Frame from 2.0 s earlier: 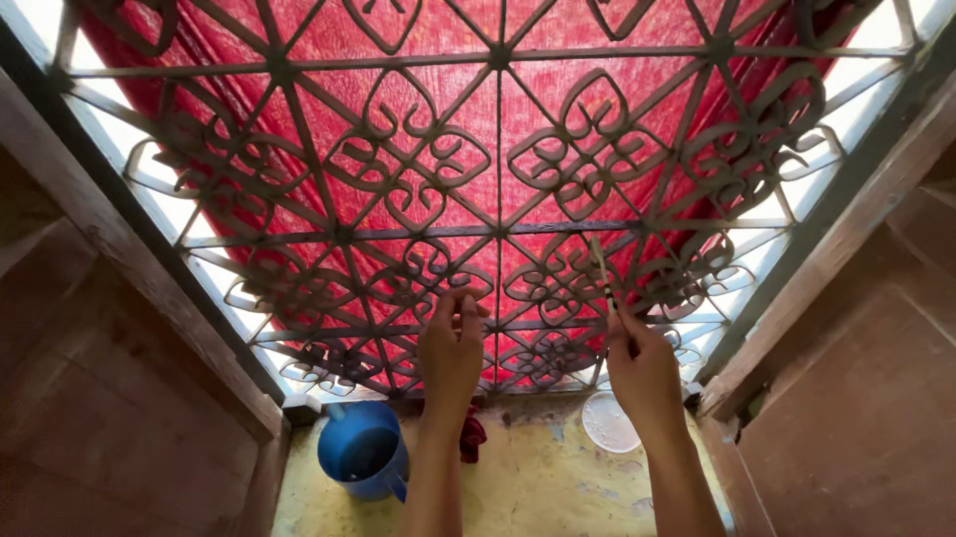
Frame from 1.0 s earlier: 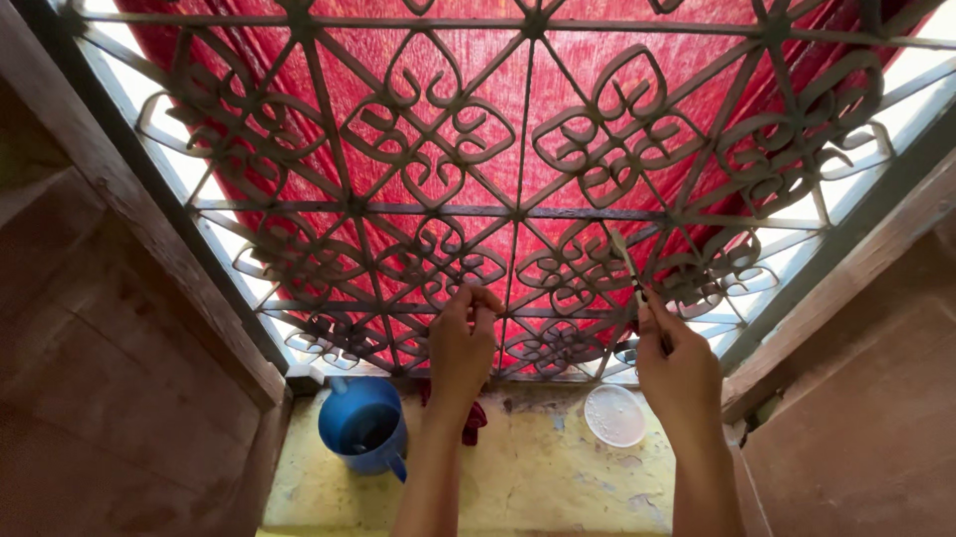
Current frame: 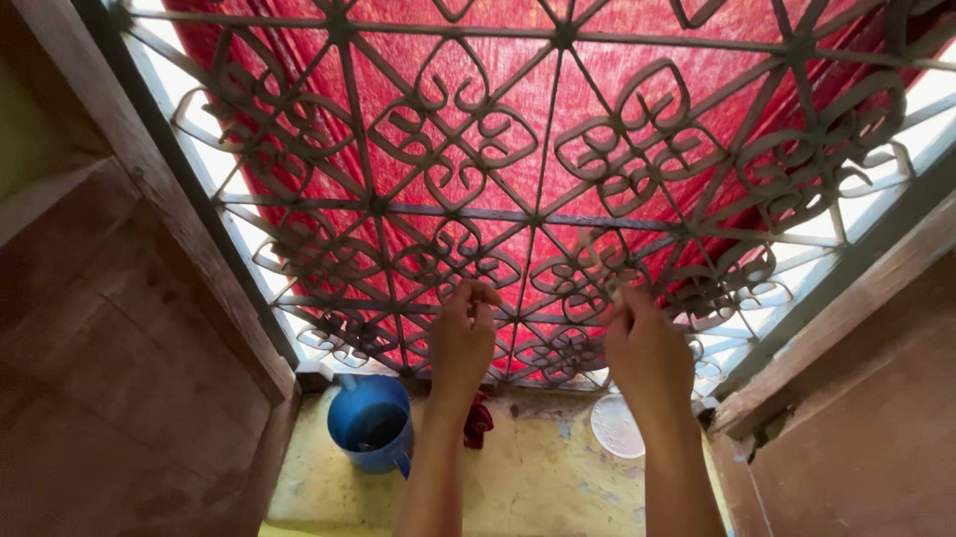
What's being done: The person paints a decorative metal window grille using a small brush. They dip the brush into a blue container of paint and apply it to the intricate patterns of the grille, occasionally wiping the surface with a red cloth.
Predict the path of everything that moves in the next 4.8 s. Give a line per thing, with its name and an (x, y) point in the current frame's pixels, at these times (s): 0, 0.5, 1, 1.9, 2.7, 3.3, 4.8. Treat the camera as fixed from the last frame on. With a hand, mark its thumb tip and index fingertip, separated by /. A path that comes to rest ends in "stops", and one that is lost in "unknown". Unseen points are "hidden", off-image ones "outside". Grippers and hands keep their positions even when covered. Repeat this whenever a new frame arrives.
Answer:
small toothbrush-like brush: (609, 283) (615, 274) (610, 274) (621, 273) (568, 280) (589, 279) (572, 296)
left hand: (481, 303)/(491, 299) (474, 301)/(487, 297) (462, 287)/(475, 288) (453, 289)/(466, 293) (451, 295)/(464, 297) (454, 289)/(464, 289) (402, 303)/(412, 301)
right hand: (618, 303)/(614, 299) (624, 297)/(624, 272) (610, 286)/(612, 260) (628, 287)/(632, 268) (578, 298)/(566, 315) (599, 304)/(583, 310) (570, 316)/(568, 330)

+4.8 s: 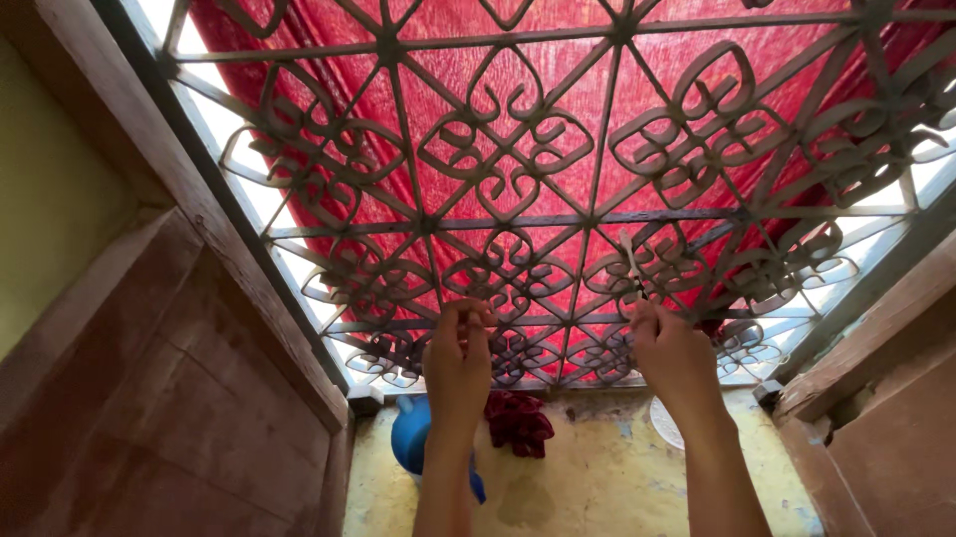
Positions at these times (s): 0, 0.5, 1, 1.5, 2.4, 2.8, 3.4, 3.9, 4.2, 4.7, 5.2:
small toothbrush-like brush: (639, 286) (646, 291) (645, 291) (620, 286) (614, 297) (612, 296) (599, 305) (600, 309) (595, 298) stops
left hand: (472, 315)/(481, 312) (488, 323)/(500, 319) (500, 338)/(509, 329) (488, 309)/(500, 302) (473, 295)/(486, 291) (477, 285)/(488, 283) (474, 272)/(485, 270) (475, 256)/(487, 251) (469, 248)/(485, 246) (477, 254)/(490, 249) (468, 251)/(481, 250)
right hand: (642, 308)/(637, 322) (657, 316)/(648, 312) (652, 311)/(646, 326) (630, 307)/(617, 309) (616, 311)/(620, 331) (613, 309)/(607, 328) (604, 320)/(600, 346) (601, 315)/(610, 308) (591, 308)/(585, 310) (599, 313)/(584, 325) (592, 300)/(581, 303)

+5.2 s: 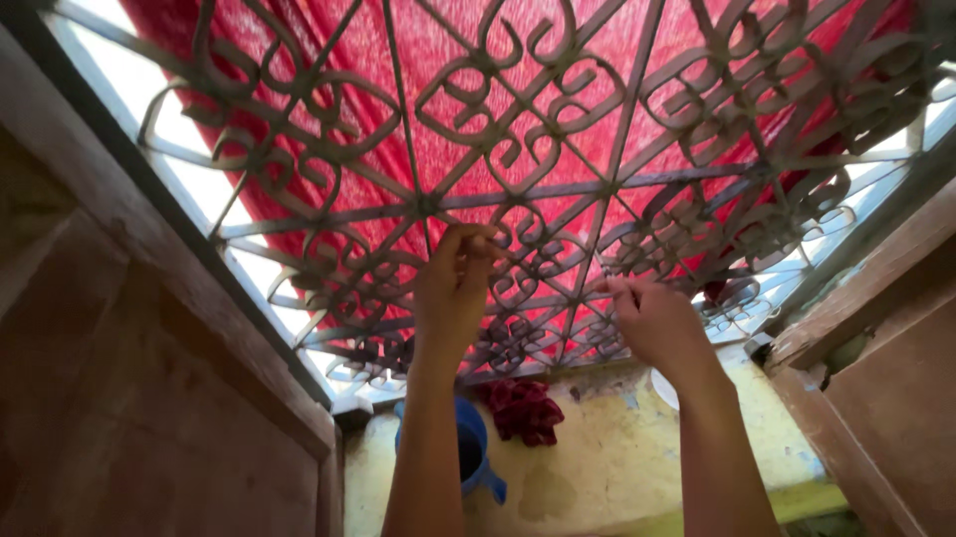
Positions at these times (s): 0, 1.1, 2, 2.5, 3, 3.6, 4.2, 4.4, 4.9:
small toothbrush-like brush: (615, 279) (636, 299) (634, 307) (637, 323) (686, 339) (649, 310) (693, 311) (683, 322) (683, 312)
left hand: (480, 240)/(492, 237) (461, 260)/(465, 250) (507, 304)/(517, 303) (505, 336)/(512, 326) (510, 352)/(517, 348) (509, 349)/(520, 342) (514, 343)/(525, 340) (531, 332)/(537, 327) (541, 324)/(551, 318)
right hand: (615, 282)/(597, 287) (656, 318)/(631, 326) (633, 309)/(633, 323) (641, 333)/(642, 347) (700, 362)/(679, 360) (653, 315)/(654, 321) (705, 336)/(688, 340) (696, 335)/(668, 340) (693, 310)/(657, 314)

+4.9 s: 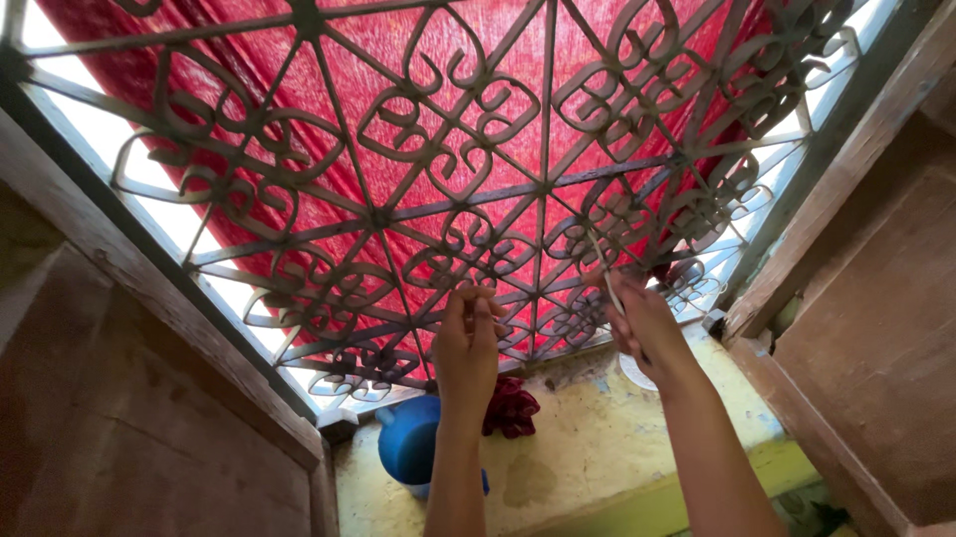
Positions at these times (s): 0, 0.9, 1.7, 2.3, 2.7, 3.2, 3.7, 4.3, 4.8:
small toothbrush-like brush: (608, 279) (601, 281) (595, 287) (598, 273) (594, 287) (590, 268) (593, 264) (584, 265) (606, 279)
left hand: (482, 299)/(491, 294) (484, 291)/(493, 286) (477, 287)/(481, 283) (442, 279)/(444, 265) (439, 282)/(440, 271) (447, 281)/(438, 268) (442, 277)/(440, 268) (426, 283)/(427, 274) (430, 284)/(430, 275)
right hand: (615, 275)/(588, 284) (604, 289)/(593, 299) (599, 291)/(579, 306) (599, 289)/(600, 265) (596, 308)/(601, 287) (593, 286)/(595, 265) (605, 289)/(597, 256) (605, 304)/(594, 273) (620, 295)/(617, 273)

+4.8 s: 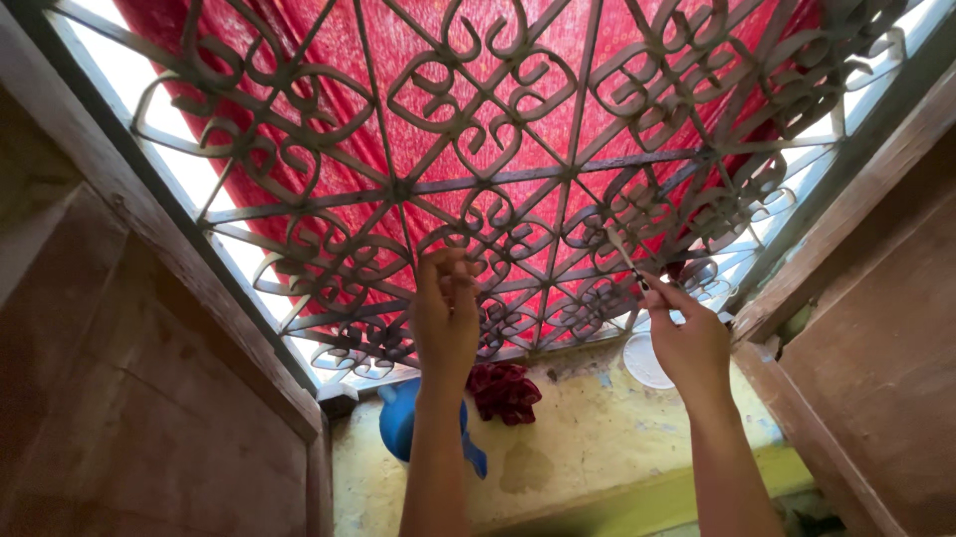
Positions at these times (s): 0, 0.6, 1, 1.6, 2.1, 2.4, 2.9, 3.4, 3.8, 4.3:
small toothbrush-like brush: (636, 274) (639, 269) (648, 245) (660, 240) (678, 234) (681, 236) (667, 245) (678, 243) (668, 249) (689, 220)
left hand: (461, 264)/(461, 254) (485, 265)/(485, 262) (517, 266)/(514, 260) (535, 256)/(534, 251) (541, 269)/(538, 263) (553, 275)/(551, 271) (554, 280)/(547, 276) (574, 272)/(572, 266) (569, 269)/(568, 266) (568, 262)/(569, 259)
right hand: (649, 292)/(647, 270) (648, 292)/(646, 274) (654, 264)/(653, 240) (675, 268)/(665, 240) (687, 256)/(683, 231) (696, 256)/(688, 234) (678, 263)/(669, 236) (686, 251)/(664, 251) (673, 252)/(670, 265) (704, 238)/(699, 223)

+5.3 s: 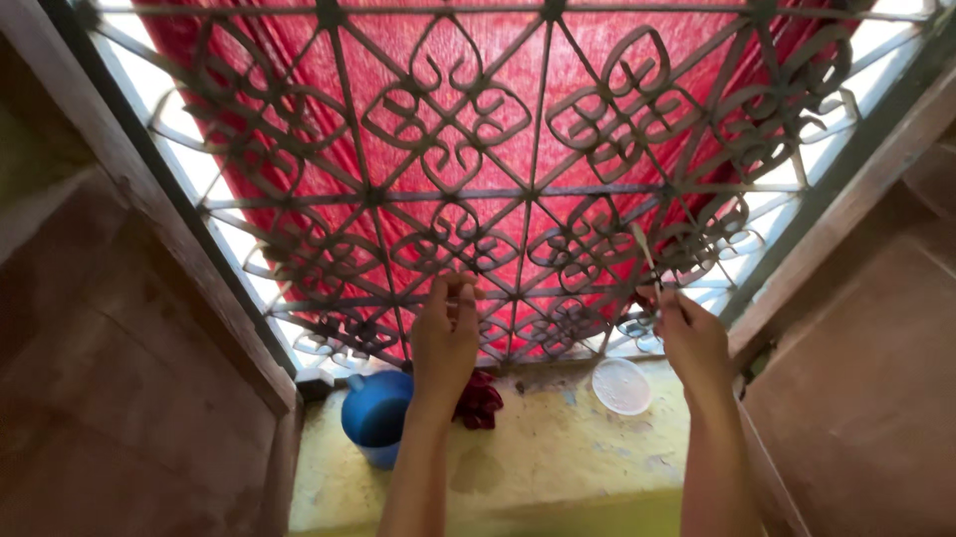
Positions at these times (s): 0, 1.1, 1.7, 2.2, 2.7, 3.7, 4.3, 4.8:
small toothbrush-like brush: (654, 273) (645, 284) (631, 296) (642, 290) (635, 308) (626, 287) (647, 310) (632, 301)
left hand: (471, 293)/(472, 287) (493, 293)/(495, 284) (488, 298)/(494, 298) (496, 299)/(503, 295) (503, 296)/(508, 293) (499, 325)/(508, 325) (475, 332)/(481, 332) (456, 316)/(466, 318)
right hand: (667, 294)/(645, 291) (649, 297)/(638, 313) (642, 323)/(628, 322) (652, 299)/(641, 305) (647, 321)/(638, 327) (626, 294)/(622, 294) (655, 328)/(641, 327) (640, 313)/(642, 304)

